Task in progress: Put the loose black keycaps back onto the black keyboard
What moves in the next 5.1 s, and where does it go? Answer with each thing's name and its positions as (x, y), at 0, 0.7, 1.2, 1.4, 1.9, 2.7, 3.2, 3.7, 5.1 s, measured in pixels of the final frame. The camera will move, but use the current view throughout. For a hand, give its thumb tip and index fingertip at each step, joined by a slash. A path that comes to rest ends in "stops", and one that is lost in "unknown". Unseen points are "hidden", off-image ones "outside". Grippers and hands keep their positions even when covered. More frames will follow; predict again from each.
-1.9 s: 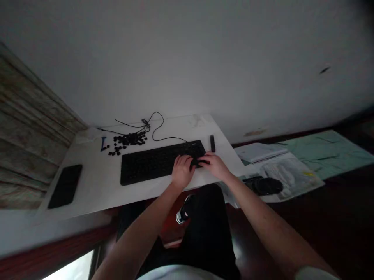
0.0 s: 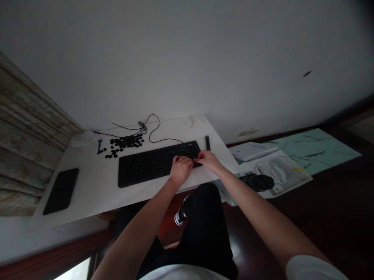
left hand: (192, 165)/(193, 166) (191, 165)/(192, 166) (192, 163)/(192, 164) (192, 163)/(192, 164) (192, 163)/(192, 162) (193, 163)/(191, 163) (192, 164)/(192, 159) (192, 166)/(195, 163) (113, 170)/(115, 163)
right hand: (194, 160)/(198, 161) (193, 161)/(199, 161) (194, 161)/(199, 161) (193, 161)/(199, 161) (198, 159)/(196, 160) (194, 161)/(197, 161) (196, 156)/(202, 158) (209, 152)/(211, 158) (176, 148)/(181, 150)

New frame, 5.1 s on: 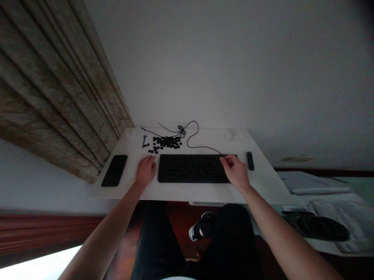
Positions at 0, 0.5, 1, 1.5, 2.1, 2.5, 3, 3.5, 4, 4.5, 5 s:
black keycap: hidden hidden (152, 148) (181, 153) (204, 180) (216, 185) (204, 181) (172, 172) stops
left hand: (154, 164)/(156, 158) (156, 154)/(159, 152) (156, 148)/(156, 146) (178, 153)/(179, 151) (204, 182)/(208, 179) (173, 172)/(176, 167) (157, 173)/(162, 169) (158, 175)/(163, 171) stops
right hand: (222, 158)/(224, 161) (240, 157)/(241, 162) (250, 165)/(250, 168) (248, 166)/(248, 168) (209, 178)/(205, 181) (216, 189)/(215, 186) (201, 184)/(202, 182) (168, 177)/(169, 175) stops

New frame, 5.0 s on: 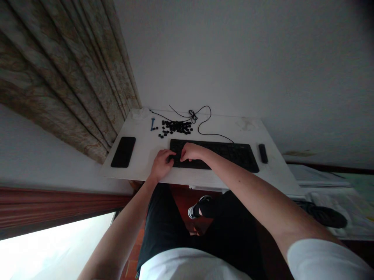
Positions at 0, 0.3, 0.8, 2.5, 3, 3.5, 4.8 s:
black keycap puller: (263, 153) (263, 153) (263, 153) hidden (199, 148) (189, 148) (193, 152)

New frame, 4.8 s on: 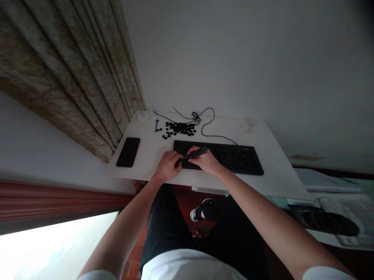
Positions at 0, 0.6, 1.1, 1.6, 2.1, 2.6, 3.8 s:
left hand: (180, 163)/(183, 160) (182, 164)/(184, 160) (184, 164)/(185, 162) (184, 165)/(185, 162) (182, 161)/(185, 158) (182, 160)/(185, 159) (188, 164)/(184, 164)

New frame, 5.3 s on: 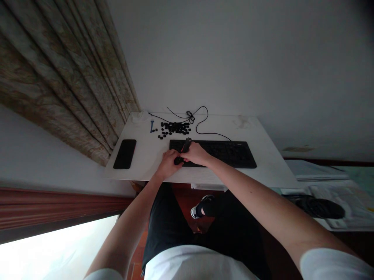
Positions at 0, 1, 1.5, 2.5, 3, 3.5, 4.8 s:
black keycap puller: (186, 146) (184, 147) (184, 143) (186, 148) (214, 130) (269, 151) (264, 153)
black keycap: hidden hidden hidden hidden hidden (170, 150) (187, 157)
left hand: (181, 163)/(182, 159) (184, 162)/(183, 156) (184, 163)/(182, 155) (183, 162)/(182, 159) (182, 159)/(182, 156) (169, 149)/(168, 147) (185, 155)/(186, 150)
right hand: (181, 156)/(182, 156) (182, 156)/(183, 159) (180, 157)/(179, 154) (181, 157)/(180, 158) (202, 139)/(203, 140) (259, 156)/(262, 160) unknown

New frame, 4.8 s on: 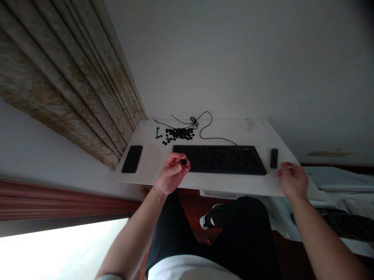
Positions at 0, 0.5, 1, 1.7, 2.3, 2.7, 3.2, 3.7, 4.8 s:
black keycap: (183, 162) (189, 163) (191, 163) (193, 169) (193, 167) (190, 173) (188, 164) (182, 164) (182, 164)
left hand: (182, 160)/(183, 156) (192, 167)/(189, 158) (193, 168)/(193, 159) (193, 172)/(195, 161) (192, 171)/(193, 166) (189, 177)/(193, 169) (178, 168)/(179, 164) stops

